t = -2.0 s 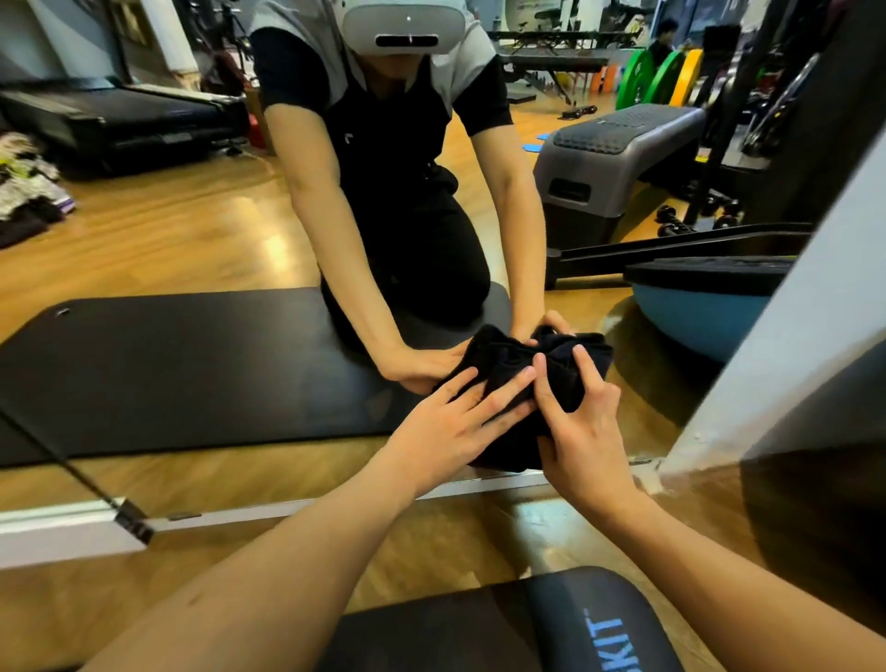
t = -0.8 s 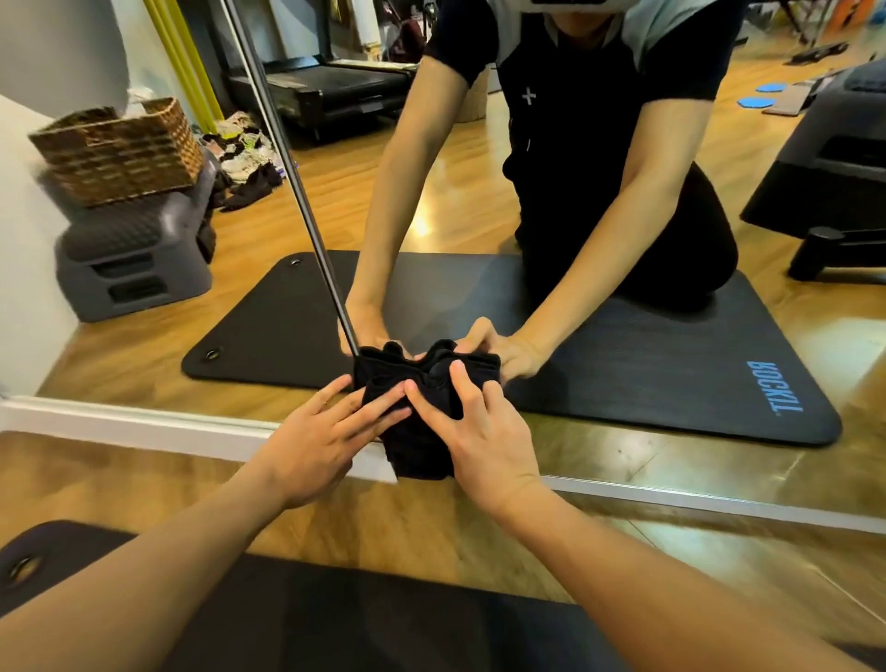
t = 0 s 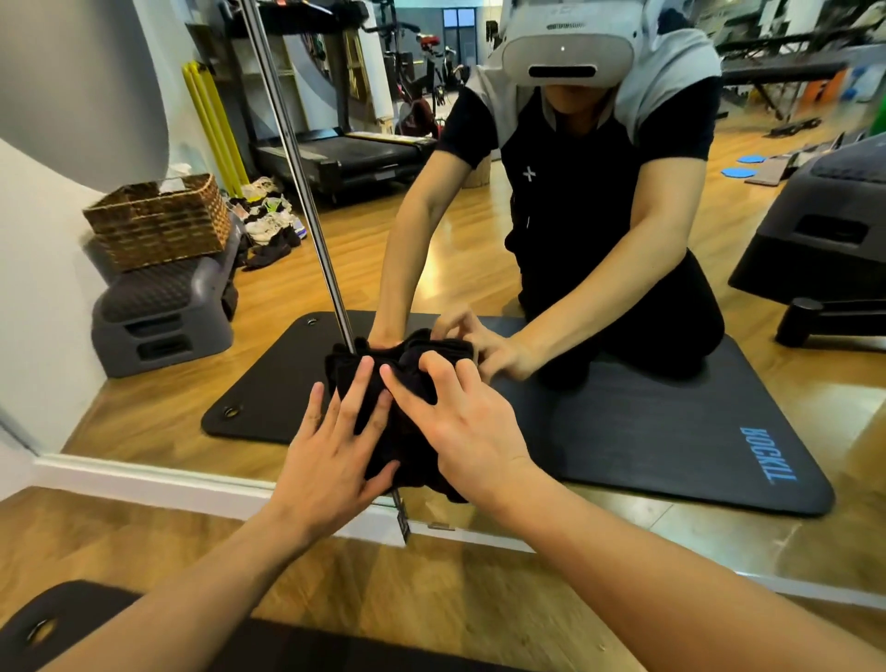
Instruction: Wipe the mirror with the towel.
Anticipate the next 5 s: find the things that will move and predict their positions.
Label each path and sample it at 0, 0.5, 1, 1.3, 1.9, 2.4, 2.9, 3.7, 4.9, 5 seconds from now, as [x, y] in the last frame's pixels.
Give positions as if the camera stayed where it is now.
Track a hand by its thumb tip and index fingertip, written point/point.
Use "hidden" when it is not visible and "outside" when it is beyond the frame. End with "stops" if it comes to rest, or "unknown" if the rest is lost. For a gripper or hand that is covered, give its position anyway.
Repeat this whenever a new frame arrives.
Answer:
black towel: [401, 416] [449, 384] [627, 404] [770, 423] outside outside outside outside outside [815, 142]
left hand: [399, 457]/[384, 380] [431, 439]/[432, 351] [586, 455]/[604, 366] [724, 460]/[758, 374] outside outside outside outside [800, 217]/outside [723, 225]/[838, 50]
right hand: [432, 421]/[399, 359] [476, 402]/[458, 325] [685, 397]/[654, 344] [853, 407]/[828, 353] outside outside outside outside outside [843, 225]/outside

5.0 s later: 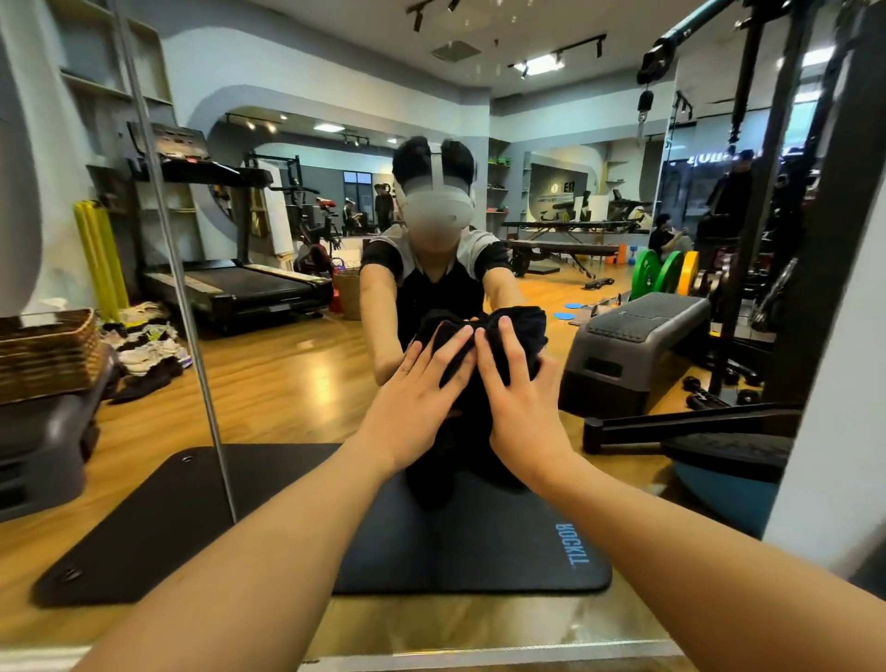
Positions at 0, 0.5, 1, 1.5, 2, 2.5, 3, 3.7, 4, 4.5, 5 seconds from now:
black towel: [473, 374] [330, 385] [254, 378] [247, 380] [248, 381] [250, 320] [395, 306] [510, 206] [446, 317] [593, 230] [538, 326]
left hand: [449, 408]/[468, 342] [298, 411]/[311, 348] [220, 408]/[235, 339] [222, 419]/[223, 343] [234, 429]/[226, 344] [224, 359]/[229, 268] [381, 344]/[380, 268] [473, 239]/[485, 152] [422, 372]/[423, 292] [557, 253]/[577, 166] [508, 371]/[530, 294]
right hand: [497, 409]/[488, 333] [338, 414]/[318, 339] [270, 399]/[247, 347] [263, 410]/[237, 345] [263, 408]/[243, 345] [269, 339]/[246, 271] [419, 326]/[403, 260] [509, 238]/[511, 156] [467, 362]/[446, 291] [593, 242]/[607, 162] [564, 338]/[555, 288]

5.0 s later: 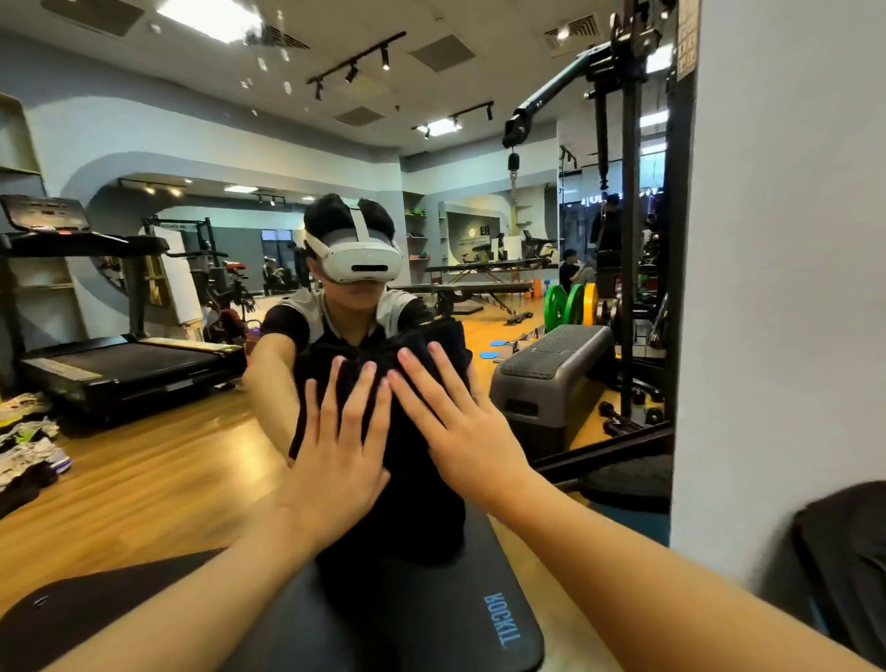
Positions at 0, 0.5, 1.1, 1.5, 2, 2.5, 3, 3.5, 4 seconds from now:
black towel: [392, 412] [629, 333] [638, 317] [643, 313] [640, 309] [563, 262] [544, 227] [387, 172] [103, 99]
left hand: [371, 463]/[377, 378] [629, 354]/[636, 285] [625, 346]/[638, 277] [621, 347]/[638, 273] [631, 321]/[642, 261] [533, 261]/[561, 211] [510, 203]/[533, 178] [320, 145]/[360, 111] outside/[32, 30]
right hand: [420, 422]/[400, 370] [659, 330]/[667, 278] [637, 348]/[662, 265] [659, 353]/[662, 265] [645, 353]/[659, 261] [551, 326]/[581, 225] [563, 296]/[554, 181] [405, 238]/[394, 130] [112, 158]/[90, 40]

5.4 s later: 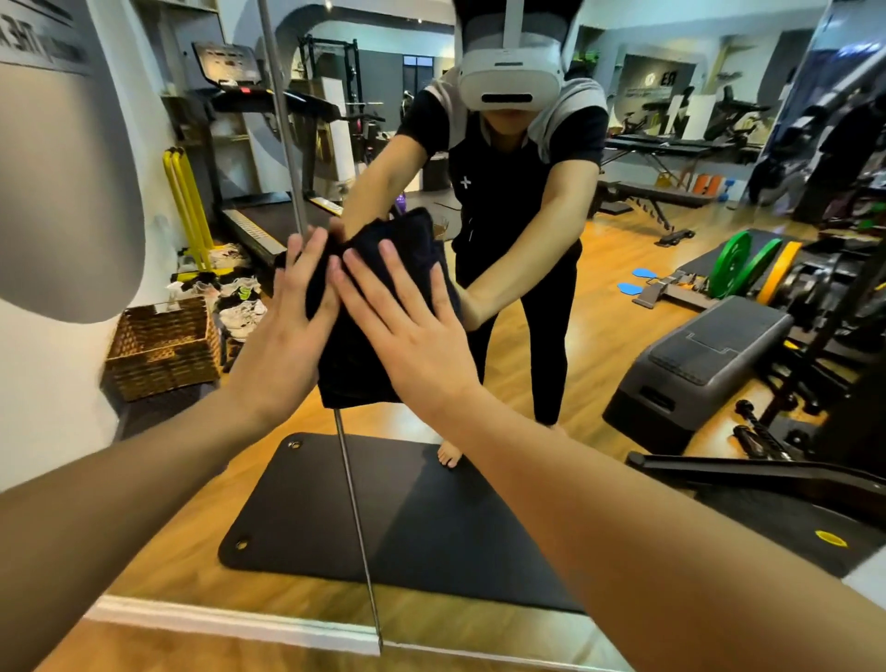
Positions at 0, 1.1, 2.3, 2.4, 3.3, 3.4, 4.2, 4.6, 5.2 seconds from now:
black towel: [371, 312] [681, 368] outside outside outside outside outside [640, 185] [346, 178]
left hand: [318, 331]/[330, 248] [643, 414]/[677, 345] outside outside outside outside [853, 199]/outside [572, 180]/[629, 128] [258, 171]/[304, 124]
right hand: [378, 314]/[352, 263] [717, 384]/[717, 329] outside outside outside outside outside [621, 230]/[660, 111] [335, 220]/[335, 115]

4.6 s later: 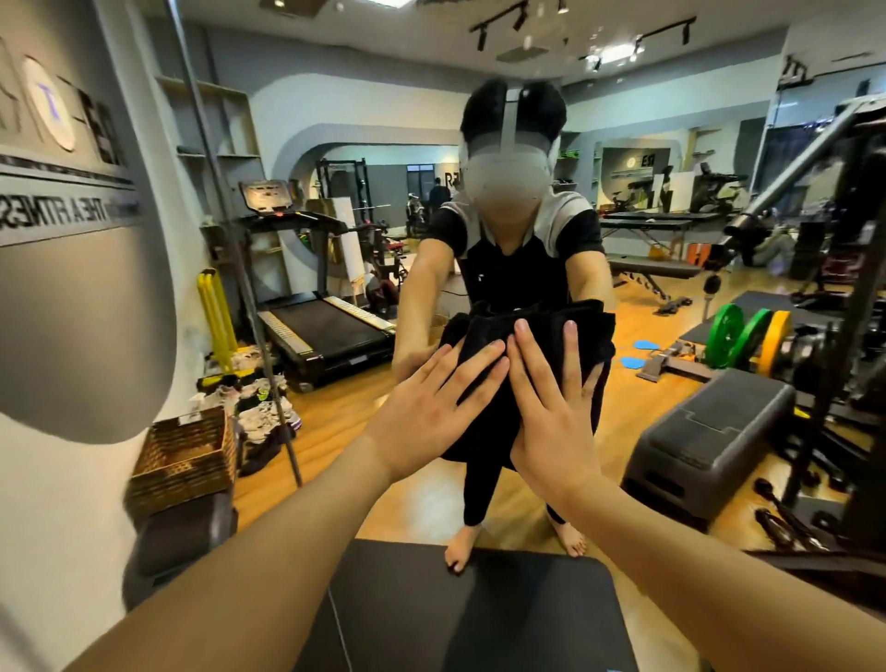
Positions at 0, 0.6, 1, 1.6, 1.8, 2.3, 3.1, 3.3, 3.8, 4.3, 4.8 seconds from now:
black towel: [515, 384] [305, 389] [301, 381] [281, 290] [331, 300] [463, 136] [598, 285] [629, 168] [482, 305] [885, 255] outside
left hand: [461, 387]/[496, 351] [244, 391]/[276, 358] [253, 393]/[271, 342] [265, 327]/[252, 244] [320, 333]/[315, 257] [417, 178]/[430, 73] [557, 282]/[587, 232] [562, 166]/[606, 107] [445, 359]/[467, 263] [841, 295]/outside outside
right hand: [517, 405]/[520, 335] [300, 415]/[299, 347] [310, 405]/[292, 336] [290, 309]/[268, 233] [352, 314]/[330, 243] [474, 167]/[466, 64] [651, 296]/[619, 214] [680, 167]/[646, 61] [501, 337]/[486, 256] outside outside

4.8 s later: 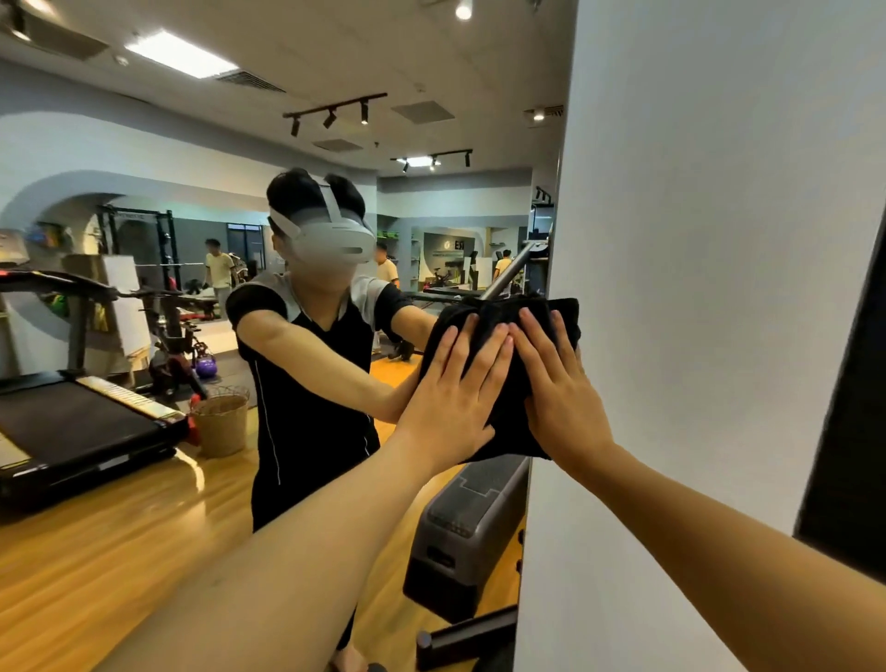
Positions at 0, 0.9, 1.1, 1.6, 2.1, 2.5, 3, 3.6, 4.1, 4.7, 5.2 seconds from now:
black towel: [501, 377] [497, 370] [497, 337] [389, 284] [157, 263] outside outside outside outside outside outside
left hand: [486, 418]/[499, 331] [474, 381]/[495, 331] [474, 354]/[498, 298] [350, 326]/[380, 241] [108, 322]/[113, 212] outside outside outside outside outside outside
right hand: [516, 385]/[520, 323] [516, 382]/[511, 309] [517, 351]/[514, 276] [400, 291]/[401, 219] [139, 276]/[147, 187] outside outside outside outside outside outside

